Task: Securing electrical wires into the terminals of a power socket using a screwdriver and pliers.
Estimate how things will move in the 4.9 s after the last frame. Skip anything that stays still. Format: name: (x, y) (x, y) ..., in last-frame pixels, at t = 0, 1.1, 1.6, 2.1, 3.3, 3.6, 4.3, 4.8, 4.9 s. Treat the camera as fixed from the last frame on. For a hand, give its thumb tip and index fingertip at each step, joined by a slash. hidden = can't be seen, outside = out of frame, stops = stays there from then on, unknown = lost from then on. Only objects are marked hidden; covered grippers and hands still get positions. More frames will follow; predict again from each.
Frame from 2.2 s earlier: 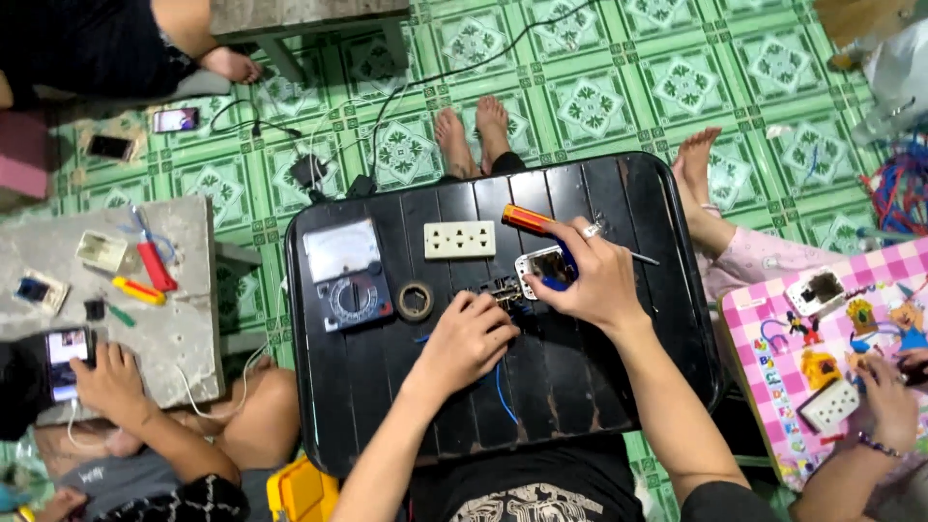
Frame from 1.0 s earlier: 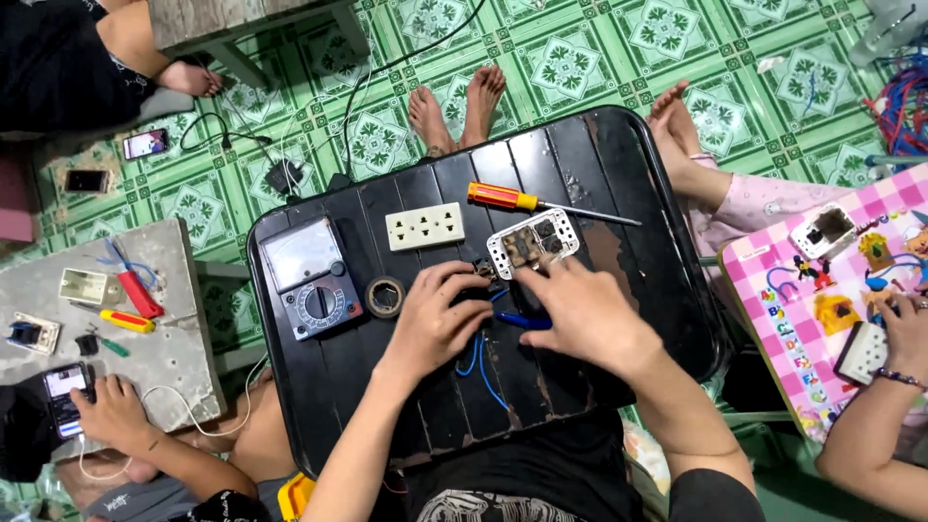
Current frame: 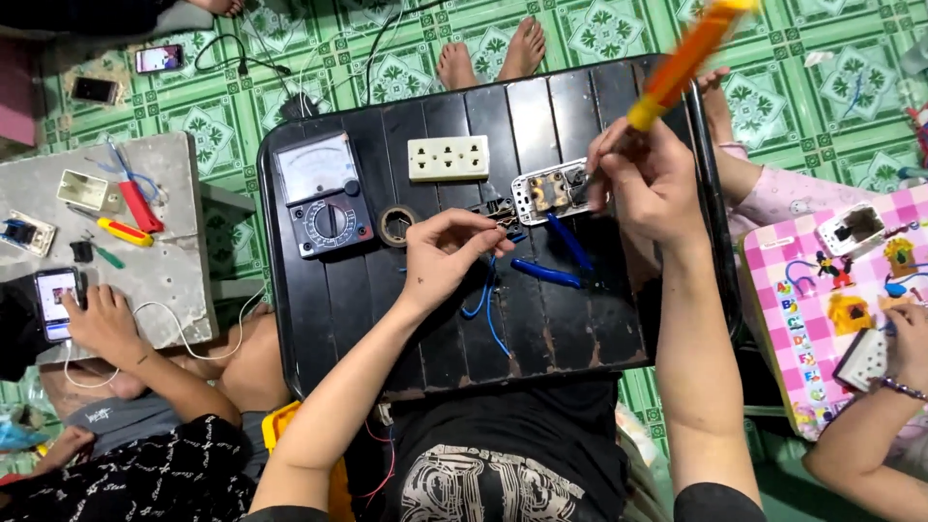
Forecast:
red and yellow screwdriver: (655, 99) (646, 119) (646, 124) (657, 117) (605, 181) (597, 185) (576, 198) (602, 190) (610, 185)
left hand: (494, 233)/(494, 221) (504, 236)/(510, 223) (513, 237)/(515, 215) (496, 245)/(499, 198) (486, 227)/(490, 205) (484, 225)/(486, 202) (486, 230)/(489, 202) (492, 245)/(484, 204) (495, 247)/(492, 208)
right hand: (604, 151)/(603, 150) (584, 162)/(589, 159) (575, 168)/(586, 160) (594, 148)/(597, 148) (541, 185)/(547, 184) (536, 187)/(545, 187) (519, 200)/(528, 198) (538, 190)/(547, 190) (543, 184)/(553, 185)

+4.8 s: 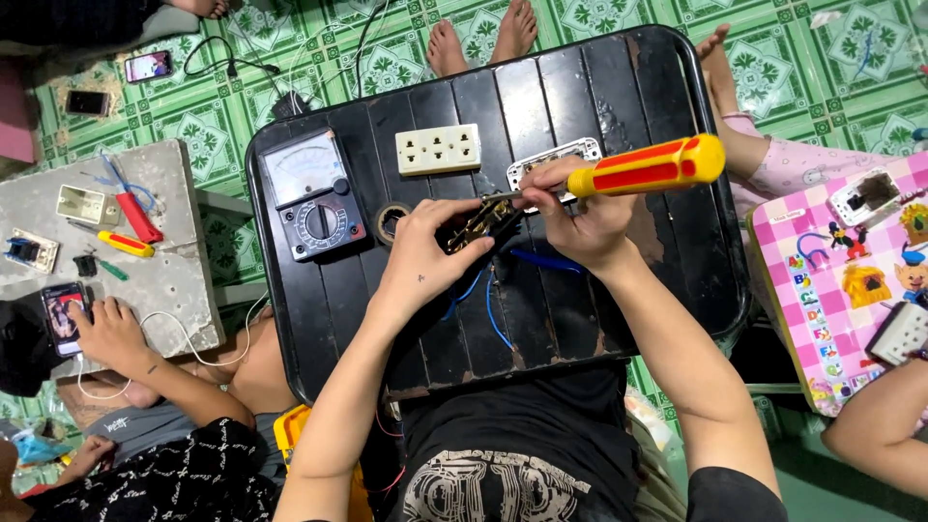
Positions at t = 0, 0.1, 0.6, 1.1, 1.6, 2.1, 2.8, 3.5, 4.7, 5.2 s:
red and yellow screwdriver: (592, 181) (600, 175) (661, 155) (691, 182) (683, 174) (676, 186) (631, 240) (590, 240) (579, 159) (572, 161)
black socket body with brass terminals: (478, 226) (483, 228) (486, 224) (477, 207) (495, 235) (500, 225) (494, 219) (474, 207) (444, 202) (437, 201)
left hand: (484, 242)/(474, 200) (486, 244)/(482, 204) (488, 242)/(485, 196) (469, 208)/(472, 164) (491, 243)/(491, 193) (492, 231)/(496, 187) (490, 223)/(488, 175) (483, 221)/(457, 177) (463, 215)/(421, 187) (454, 209)/(414, 180)
right hand: (524, 185)/(534, 184) (529, 179)/(540, 179) (574, 157)/(581, 158) (599, 176)/(605, 177) (593, 176)/(603, 178) (587, 191)/(597, 185) (542, 224)/(558, 216) (523, 228)/(531, 223) (593, 155)/(558, 134) (574, 163)/(710, 79)

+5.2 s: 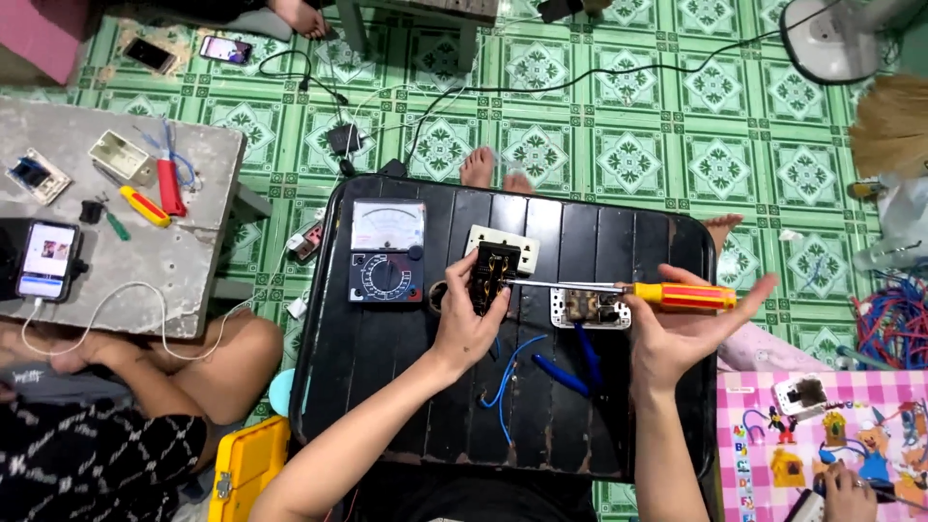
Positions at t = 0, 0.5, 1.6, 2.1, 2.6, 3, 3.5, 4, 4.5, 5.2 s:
red and yellow screwdriver: (626, 290) (617, 274) (612, 262) stops
right hand: (629, 293)/(765, 276) (719, 282)/(733, 249) (712, 269)/(722, 251) (712, 269)/(717, 256) (720, 274)/(722, 251) (719, 277)/(727, 257) (725, 271)/(724, 244) (721, 272)/(726, 254) stops

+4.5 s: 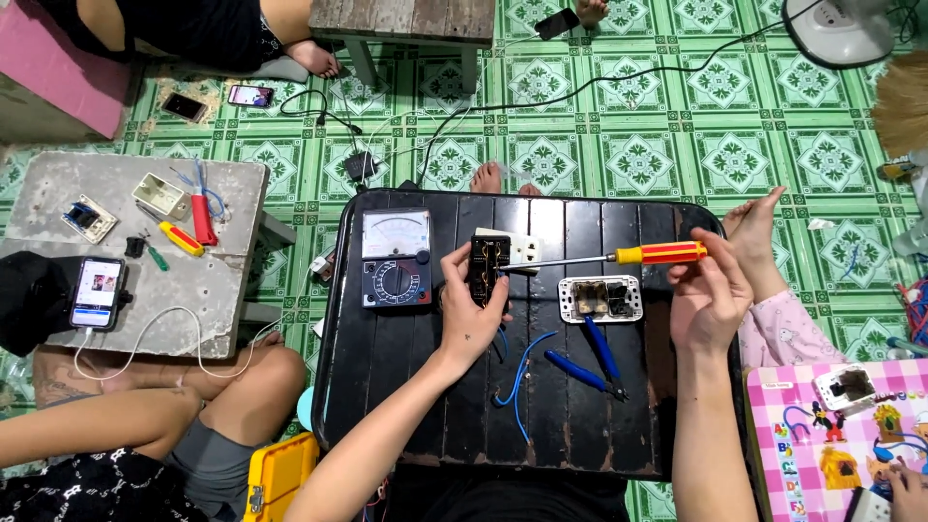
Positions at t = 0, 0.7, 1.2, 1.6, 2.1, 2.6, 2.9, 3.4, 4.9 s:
red and yellow screwdriver: (609, 257) (610, 259) (607, 261) (604, 260) (608, 258) (608, 263) (610, 261) (612, 260) (610, 309)
black socket body with brass terminals: (489, 268) (491, 270) (486, 267) (483, 265) (488, 266) (487, 267) (488, 267) (489, 262) (508, 264)
left hand: (501, 279)/(469, 242) (504, 279)/(474, 242) (501, 279)/(470, 245) (500, 277)/(469, 245) (502, 279)/(472, 244) (502, 280)/(471, 243) (501, 280)/(471, 243) (503, 281)/(473, 242) (500, 278)/(502, 250)
right hand: (718, 256)/(717, 237) (716, 257)/(722, 239) (705, 262)/(708, 253) (694, 265)/(704, 244) (700, 266)/(711, 240) (707, 271)/(714, 246) (708, 272)/(714, 240) (689, 264)/(719, 238) (656, 262)/(654, 241)

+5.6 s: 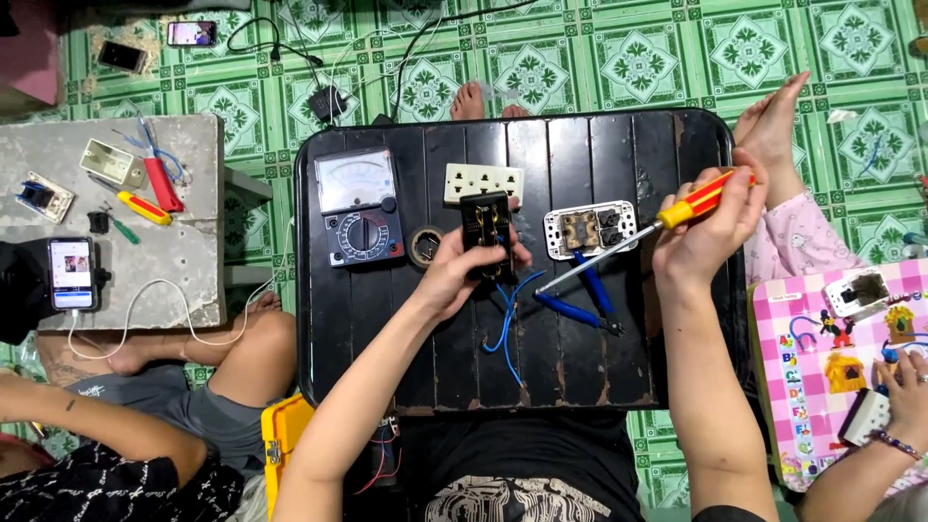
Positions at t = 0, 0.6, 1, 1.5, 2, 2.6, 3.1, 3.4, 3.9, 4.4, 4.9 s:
red and yellow screwdriver: (652, 228) (650, 217) (646, 218) (639, 216) (637, 214) (639, 216) (642, 212) (646, 214) (646, 210) (642, 215) (635, 211)
black socket body with brass terminals: (486, 235) (491, 242) (488, 242) (496, 247) (496, 245) (500, 250) (502, 248) (501, 251) (491, 240) (512, 260) (507, 252)
left hand: (501, 254)/(516, 228) (529, 283)/(526, 232) (530, 278)/(521, 234) (530, 278)/(525, 259) (524, 277)/(524, 253) (520, 283)/(518, 253) (519, 283)/(522, 254) (525, 285)/(523, 257) (521, 270)/(517, 244) (526, 297)/(529, 271) (525, 292)/(531, 255)
right hand: (744, 171)/(740, 154) (764, 167)/(754, 150) (759, 171)/(752, 152) (738, 164)/(734, 153) (737, 164)/(730, 149) (728, 164)/(725, 151) (733, 163)/(731, 149) (739, 163)/(735, 150) (743, 165)/(740, 150) (723, 155)/(718, 139) (713, 155)/(702, 136)

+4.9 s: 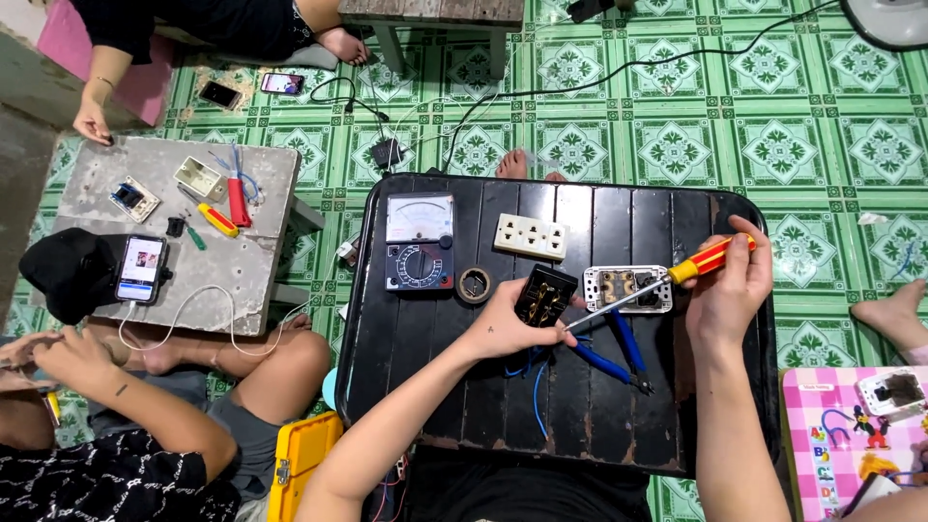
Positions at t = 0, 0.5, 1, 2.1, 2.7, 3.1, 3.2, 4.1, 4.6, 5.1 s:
red and yellow screwdriver: (666, 280) (642, 285) (631, 278) (577, 240) stops
black socket body with brass terminals: (545, 297) (558, 322) (554, 306) (534, 286) (524, 292) (523, 287) (523, 287) (539, 299) (549, 305) (552, 304)
short blue wire: (531, 360) (531, 360) (531, 360) (534, 347) (523, 373) (513, 381) (507, 381) (592, 345) (609, 354) (592, 365)
left hand: (557, 337)/(567, 304) (556, 369)/(586, 343) (559, 354)/(581, 320) (549, 292)/(563, 287) (519, 262)/(558, 282) (504, 258)/(558, 277) (505, 259)/(558, 276) (516, 275)/(564, 291) (534, 294)/(556, 281) (541, 295)/(562, 278)
right hand: (745, 237)/(735, 219) (707, 247)/(706, 216) (691, 240)/(689, 221) (541, 363)/(547, 365) (548, 357)/(549, 361) (537, 366)/(533, 373) (535, 367)/(530, 377) (593, 377)/(584, 360) (567, 308)/(576, 319) (567, 307)/(560, 324)

